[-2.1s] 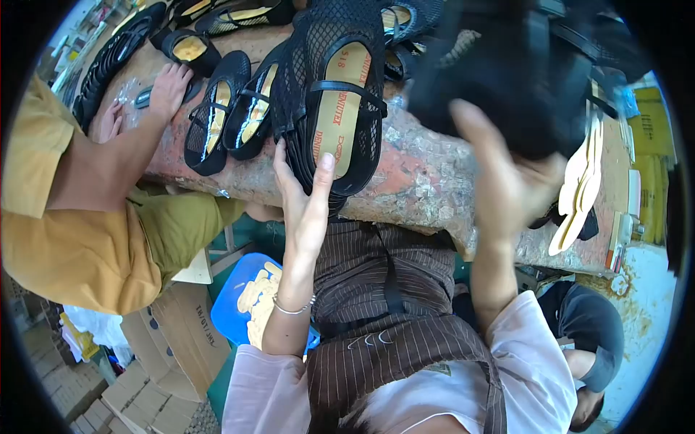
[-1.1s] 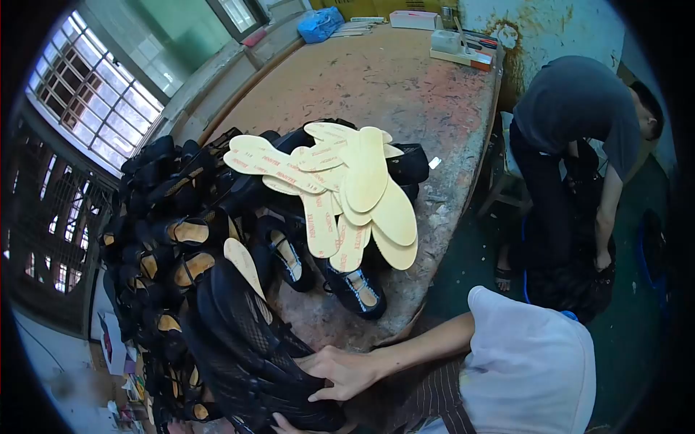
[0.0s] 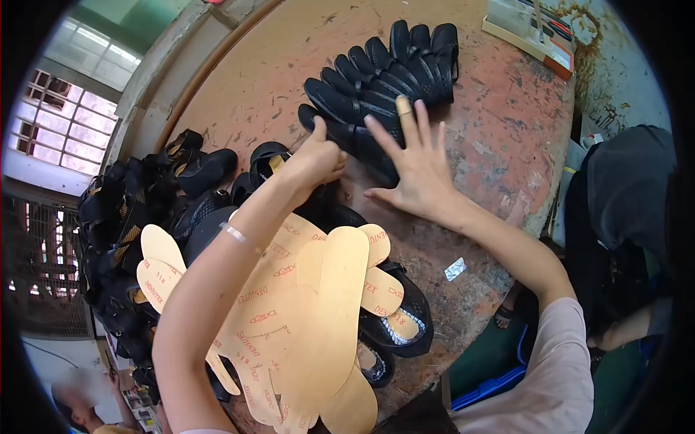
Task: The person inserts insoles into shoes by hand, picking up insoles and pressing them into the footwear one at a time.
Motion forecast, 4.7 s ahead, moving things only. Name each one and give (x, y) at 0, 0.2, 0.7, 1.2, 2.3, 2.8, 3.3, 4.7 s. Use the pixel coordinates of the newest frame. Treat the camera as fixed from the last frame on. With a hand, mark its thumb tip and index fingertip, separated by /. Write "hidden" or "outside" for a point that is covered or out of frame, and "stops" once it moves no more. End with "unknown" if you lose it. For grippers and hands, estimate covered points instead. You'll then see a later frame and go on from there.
stack of nested black shoes: (380, 92) (381, 87) (397, 13) outside stops
black mesh strap shoe: hidden hidden hidden hidden (256, 355) (272, 408) (252, 422) (252, 422)
black mesh strap shoe: hidden hidden hidden hidden (200, 386) (200, 386) (217, 401) (243, 416)
black mesh strap shoe: hidden hidden hidden hidden (180, 317) (180, 317) (180, 317) outside
cream printed insole: (223, 374) (223, 374) (223, 374) (223, 374) (223, 374) (223, 374) (229, 349) (258, 417)
left hand: (344, 152)/(317, 128) (311, 184)/(276, 106) (147, 249)/(95, 207) (162, 413)/(134, 392) (275, 398)/(264, 389) outside (244, 422)/(237, 418) outside
right hand: (374, 183)/(372, 116) (378, 164)/(354, 128) (410, 43)/(407, 12) (413, 143)/(408, 133) (289, 343)/(283, 326) (236, 423)/(232, 415) (248, 367)/(230, 338) (288, 431)/(285, 413)

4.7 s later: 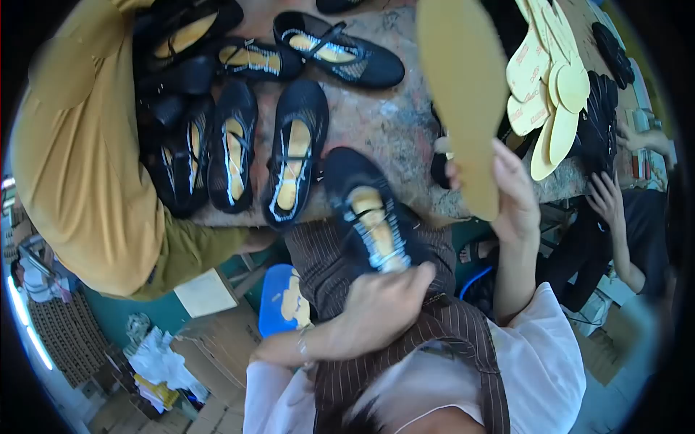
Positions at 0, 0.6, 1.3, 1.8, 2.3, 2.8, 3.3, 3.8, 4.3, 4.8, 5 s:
black mesh strap shoe: (369, 217) (375, 163) (349, 170) (344, 167) (351, 168) (361, 174) (361, 172) (360, 167) (366, 113) (313, 145) (313, 145)
cream printed insole: (465, 98) (454, 190) (363, 171) (345, 166) (349, 160) (376, 169) (380, 166) (377, 166) (369, 131) (314, 149) (314, 149)
cream printed insole: hidden hidden hidden hidden hidden hidden hidden hidden hidden (633, 113) (620, 196)
left hand: (420, 280)/(416, 271) (358, 192)/(359, 115) (311, 189)/(299, 138) (309, 199)/(294, 142) (349, 199)/(350, 169) (362, 207)/(376, 162) (377, 201)/(373, 158) (440, 212)/(398, 171) (358, 208)/(359, 194) outside outside
right hand: (495, 152)/(456, 132) (494, 242)/(496, 208) (391, 199)/(381, 172) (374, 182)/(363, 167) (371, 182)/(370, 167) (419, 180)/(403, 132) (409, 157)/(400, 133) (593, 116)/(591, 99) (587, 103)/(586, 76) (629, 109)/(631, 97) (585, 166)/(578, 143)

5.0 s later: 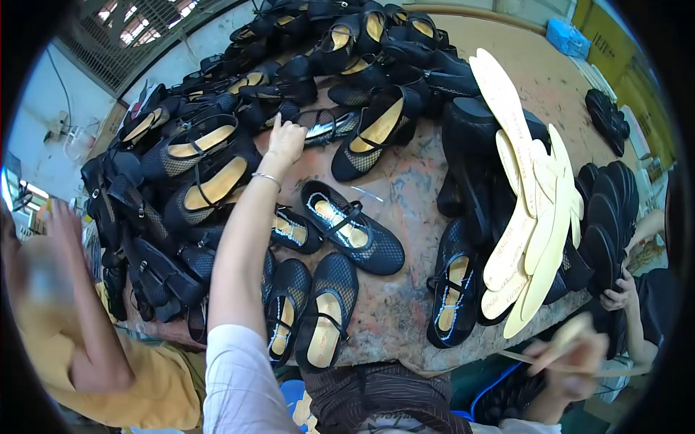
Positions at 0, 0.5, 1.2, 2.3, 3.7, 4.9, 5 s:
black mesh strap shoe: (285, 309) (285, 309) (285, 309) (286, 310) (343, 144) stops
black mesh strap shoe: (266, 280) (266, 280) (266, 280) (252, 293) (383, 199) stops
black mesh strap shoe: (326, 127) (315, 393) (349, 366) (366, 334) (368, 320) (318, 324) (323, 324)
cream printed insole: (570, 363) (466, 313) (426, 332) (424, 351) (418, 343) (390, 316) (419, 325)
left hand: (296, 142)/(299, 137) (401, 403)/(404, 388) (414, 381)/(422, 375) (257, 340)/(253, 331) (156, 329)/(162, 326) (331, 371)/(330, 352) (352, 365)/(359, 362)
right hand: (540, 346)/(539, 324) (477, 372)/(461, 335) (431, 374)/(430, 349) (416, 385)/(420, 358) (408, 376)/(413, 351) (395, 352)/(393, 332) (430, 357)/(417, 339)

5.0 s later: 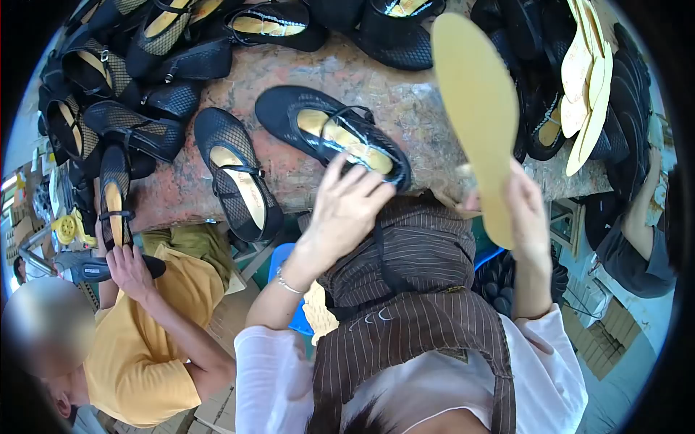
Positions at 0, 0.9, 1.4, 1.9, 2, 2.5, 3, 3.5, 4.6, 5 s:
black mesh strap shoe: (333, 136) (362, 158) (364, 159) (368, 162) (370, 163) (375, 163) (212, 174) (196, 143) (201, 154) (201, 154)
cream printed insole: (482, 125) (371, 161) (364, 160) (387, 163) (388, 163) (374, 164) (215, 185) (198, 156) (200, 165) (200, 165)
black mesh strap shoe: (274, 25) (274, 25) (274, 25) (274, 25) (274, 25) (274, 25) (274, 25) (274, 25) (346, 135) (369, 150)
cream printed insole: hidden hidden hidden hidden hidden hidden (581, 115) (599, 93) (420, 150) (428, 130)
left hand: (376, 196)/(385, 190) (337, 187)/(323, 122) (359, 204)/(362, 173) (376, 196)/(392, 159) (377, 199)/(393, 160) (462, 188)/(429, 186) (264, 234)/(242, 227) (223, 193)/(203, 172) (365, 174)/(370, 166) (376, 187)/(368, 141)
right hand: (502, 171)/(474, 149) (384, 184)/(372, 159) (381, 186)/(380, 175) (431, 163)/(428, 130) (432, 160)/(430, 124) (627, 112)/(626, 118) (596, 76)/(605, 75) (600, 79)/(603, 60) (470, 176)/(450, 162) (472, 183)/(474, 124)

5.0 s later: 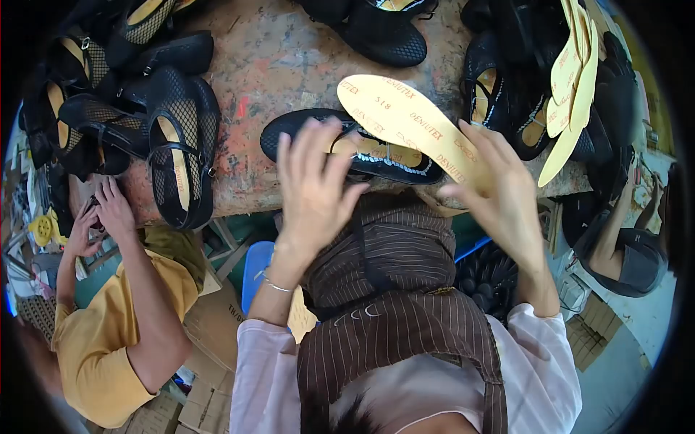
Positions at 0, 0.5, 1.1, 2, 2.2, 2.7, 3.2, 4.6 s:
black mesh strap shoe: (353, 146) (340, 150) (341, 147) (352, 151) (354, 152) (356, 153) (362, 150) (158, 146)
cream printed insole: (415, 128) (440, 160) (356, 145) (370, 149) (375, 149) (380, 151) (383, 151) (160, 155)
left hand: (358, 184)/(352, 137) (315, 179)/(294, 114) (335, 188)/(329, 143) (393, 213)/(408, 182) (386, 193)/(386, 146) (387, 193)/(402, 150) (383, 182)/(396, 134) (321, 65)/outside
right hand: (457, 182)/(462, 123) (496, 203)/(486, 164) (385, 167)/(367, 148) (416, 143)/(412, 133) (430, 153)/(420, 145) (440, 188)/(431, 169) (425, 201)/(422, 190) (564, 165)/(565, 147)

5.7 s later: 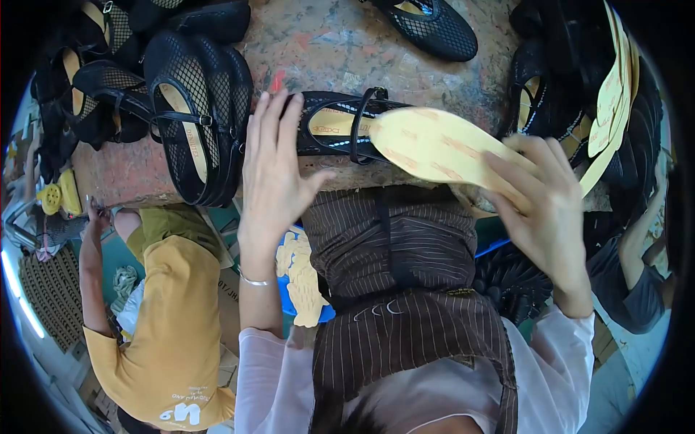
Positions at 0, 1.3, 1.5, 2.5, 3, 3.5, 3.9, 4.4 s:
black mesh strap shoe: (342, 127) (352, 131) (354, 133) (355, 137) (353, 136) (368, 127) (200, 104) (164, 108)
cream printed insole: (462, 155) (382, 123) (383, 124) (380, 129) (378, 128) (392, 127) (213, 91) hidden
left hand: (323, 169)/(299, 97) (352, 167)/(359, 111) (347, 166)/(356, 112) (349, 171)/(375, 126) (362, 162)/(369, 123) (464, 157)/(433, 150) (234, 325)/(173, 287) (225, 181)/(195, 177)
right hand: (502, 195)/(497, 156) (427, 146)/(408, 127) (439, 131)/(425, 111) (424, 143)/(421, 116) (418, 150)/(420, 130) (645, 162)/(644, 155) (605, 130)/(617, 133) (647, 144)/(654, 137)

